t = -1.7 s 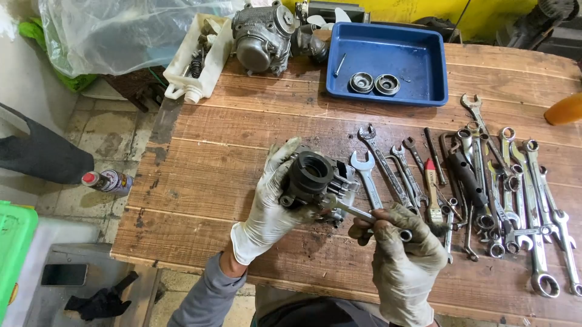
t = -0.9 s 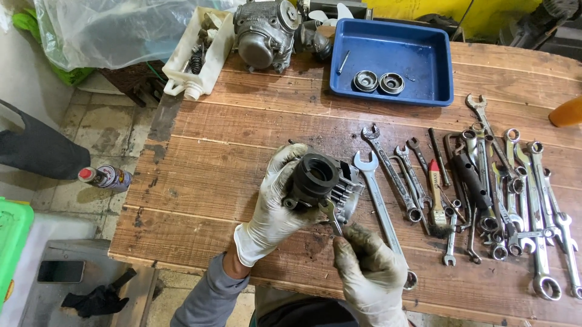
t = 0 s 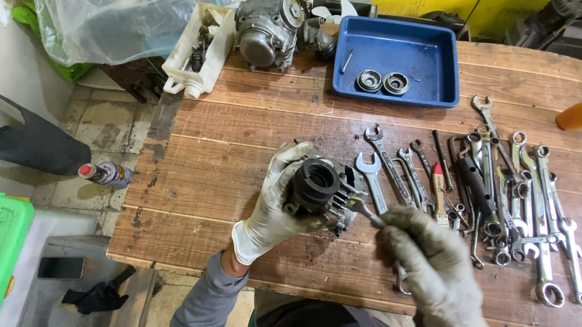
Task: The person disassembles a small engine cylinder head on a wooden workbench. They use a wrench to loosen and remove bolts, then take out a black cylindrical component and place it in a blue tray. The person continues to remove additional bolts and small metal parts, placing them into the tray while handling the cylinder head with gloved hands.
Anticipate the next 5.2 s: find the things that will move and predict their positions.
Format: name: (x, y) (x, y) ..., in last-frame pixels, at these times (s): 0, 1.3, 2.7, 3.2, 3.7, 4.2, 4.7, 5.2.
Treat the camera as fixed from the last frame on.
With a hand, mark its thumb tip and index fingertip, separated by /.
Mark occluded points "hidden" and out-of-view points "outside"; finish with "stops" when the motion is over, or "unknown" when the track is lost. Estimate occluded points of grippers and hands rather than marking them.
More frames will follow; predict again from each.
finned metal cylinder head: (335, 196) (335, 198) (337, 190) (341, 189) (344, 189) (348, 190) stops
small combination wrench: (375, 219) (359, 216) (359, 232) (345, 236) stops
left hand: (335, 221)/(313, 159) (331, 213)/(308, 166) (327, 229)/(347, 213) (333, 216)/(344, 210) (328, 220)/(348, 211) (336, 215)/(341, 211) stops
right hand: (390, 245)/(382, 219) (368, 228)/(358, 209) (355, 245)/(353, 238) (349, 245)/(345, 241) stops

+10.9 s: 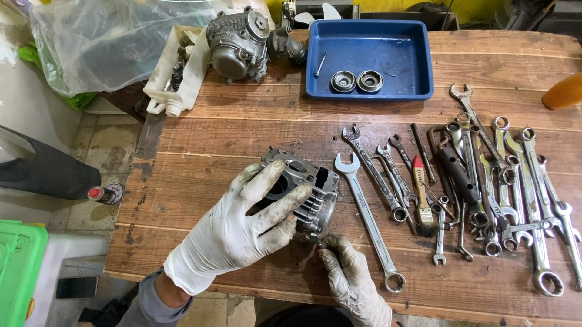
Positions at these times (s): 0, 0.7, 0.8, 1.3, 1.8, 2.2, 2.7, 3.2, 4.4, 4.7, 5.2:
finned metal cylinder head: (304, 193) (304, 193) (304, 193) (304, 194) (303, 193) (300, 198) (296, 194) stops
small combination wrench: (319, 241) (322, 240) (322, 240) (329, 236) (345, 225) (350, 232) (350, 232) (350, 232) hidden hidden hidden
left hand: (289, 223)/(291, 220) (290, 222)/(292, 220) (290, 223)/(295, 220) (290, 226)/(301, 221) (289, 221)/(299, 221) (293, 221)/(298, 220) (294, 216)/(298, 218) (289, 218)/(298, 215) (288, 225)/(291, 224) (272, 222)/(274, 199) (266, 215)/(256, 154)
right hand: (323, 252)/(320, 247) (327, 251)/(325, 246) (326, 251)/(324, 246) (336, 244)/(337, 237) (344, 237)/(357, 226) (329, 178)/(325, 169) (311, 172)/(309, 175) (390, 77)/(390, 80) (296, 228)/(304, 207) (292, 226)/(291, 212) (286, 226)/(291, 216)

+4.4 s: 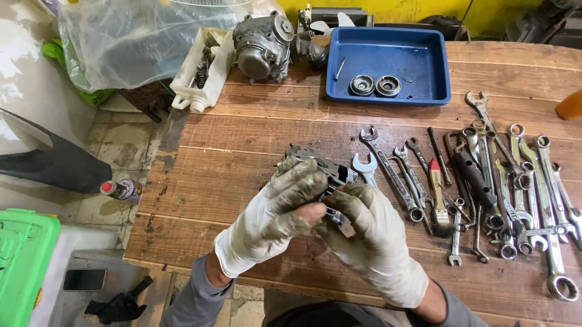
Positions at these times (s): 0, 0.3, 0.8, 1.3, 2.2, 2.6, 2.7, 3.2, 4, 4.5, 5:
black cylindrical intake pipe: (314, 184) (312, 178) (306, 180) (304, 180) (304, 180) (304, 181) (304, 180) (304, 180) (304, 181) (301, 179) (307, 182)
left hand: (315, 213)/(322, 209) (298, 211)/(303, 188) (296, 202)/(286, 145) (292, 201)/(303, 157) (293, 196)/(305, 164) (293, 195)/(306, 166) (292, 196)/(305, 167) (291, 196)/(306, 166) (292, 195)/(304, 164) (291, 195)/(304, 166) (303, 205)/(306, 160)
right hand: (321, 218)/(331, 197) (318, 214)/(321, 199) (313, 214)/(322, 202) (310, 214)/(325, 203) (310, 213)/(324, 209) (308, 213)/(321, 202) (302, 215)/(325, 201) (308, 210)/(322, 201) (307, 210)/(325, 197) (308, 218)/(316, 208) (412, 109)/(414, 107)

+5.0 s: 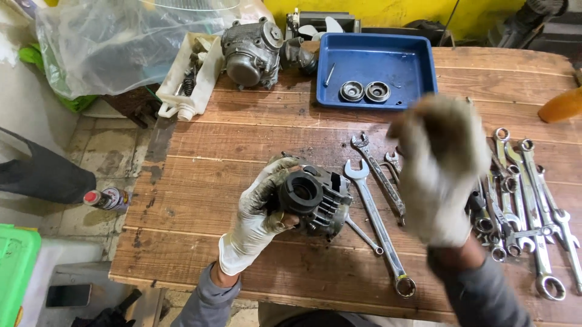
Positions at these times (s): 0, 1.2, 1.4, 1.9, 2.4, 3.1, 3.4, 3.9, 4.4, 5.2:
finned metal cylinder head: (320, 202) (319, 206) (321, 216) (320, 204) (319, 206) (318, 202) (309, 200) stops
black cylindrical intake pipe: (300, 193) (300, 196) (308, 185) (399, 64) (397, 67) (391, 60) (395, 63) stops
left hand: (296, 218)/(298, 171) (303, 221)/(295, 172) (323, 212)/(299, 155) (331, 205)/(321, 158) (331, 198)/(321, 158) (297, 183)/(302, 149) (271, 179)/(273, 148) (290, 170)/(295, 151) (291, 164)/(297, 148) (275, 175)/(281, 149)
right hand: (404, 120)/(406, 118) (300, 226)/(276, 186) (302, 202)/(281, 180) (411, 43)/(406, 48) (400, 38)/(419, 35) (389, 40)/(397, 51) (374, 143)/(367, 131) (378, 117)/(380, 101) (377, 127)/(375, 108) (365, 264)/(369, 226)

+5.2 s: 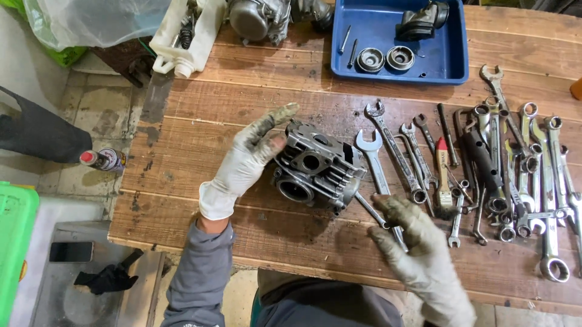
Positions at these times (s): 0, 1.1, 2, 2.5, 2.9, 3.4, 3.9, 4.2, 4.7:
left hand: (285, 140)/(292, 110) (280, 138)/(301, 117) (278, 136)/(297, 120) (273, 130)/(296, 117) (274, 128)/(298, 113) (277, 130)/(301, 111) (305, 152)/(296, 117) (314, 146)/(303, 118) (318, 133)/(323, 111)
right hand: (375, 237)/(383, 199) (344, 223)/(352, 199) (334, 231)/(335, 214) (333, 231)/(332, 222) stops

